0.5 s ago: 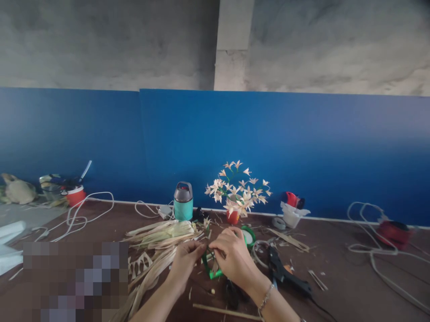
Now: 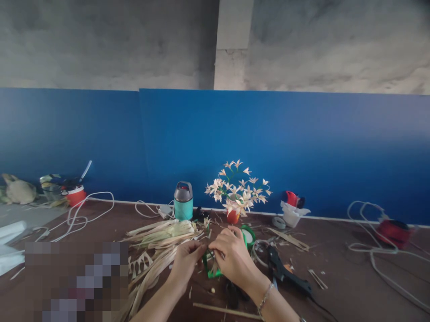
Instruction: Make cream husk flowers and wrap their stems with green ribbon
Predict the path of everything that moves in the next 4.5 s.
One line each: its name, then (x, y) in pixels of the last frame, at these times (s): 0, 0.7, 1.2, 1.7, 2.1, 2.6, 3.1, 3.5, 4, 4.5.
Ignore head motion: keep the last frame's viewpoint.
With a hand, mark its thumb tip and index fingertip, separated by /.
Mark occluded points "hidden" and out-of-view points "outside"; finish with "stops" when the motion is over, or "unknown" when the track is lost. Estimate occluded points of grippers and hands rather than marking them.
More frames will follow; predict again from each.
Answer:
cream husk flower sprig: (212, 257) (209, 250) (207, 252) (208, 253) (208, 250) (210, 250) (228, 268) (221, 259) (207, 250) (208, 249)
green ribbon strip: (212, 273) (208, 267) (209, 267) (215, 272) (212, 259) (212, 258) (216, 260) (217, 270) (208, 262) (211, 267)
left hand: (208, 244)/(206, 255) (207, 244)/(206, 256) (208, 245)/(206, 255) (209, 247)/(209, 253) (210, 247)/(210, 252) (210, 246)/(211, 251) (214, 257)/(215, 259) (211, 248)/(210, 254) (206, 245)/(203, 254) (208, 245)/(205, 254)
right hand: (218, 248)/(209, 254) (214, 254)/(206, 244) (214, 249)/(208, 257) (216, 246)/(210, 256) (216, 245)/(210, 252) (215, 247)/(209, 250) (219, 263)/(218, 261) (217, 246)/(214, 245) (214, 250)/(208, 252) (212, 247)/(212, 256)

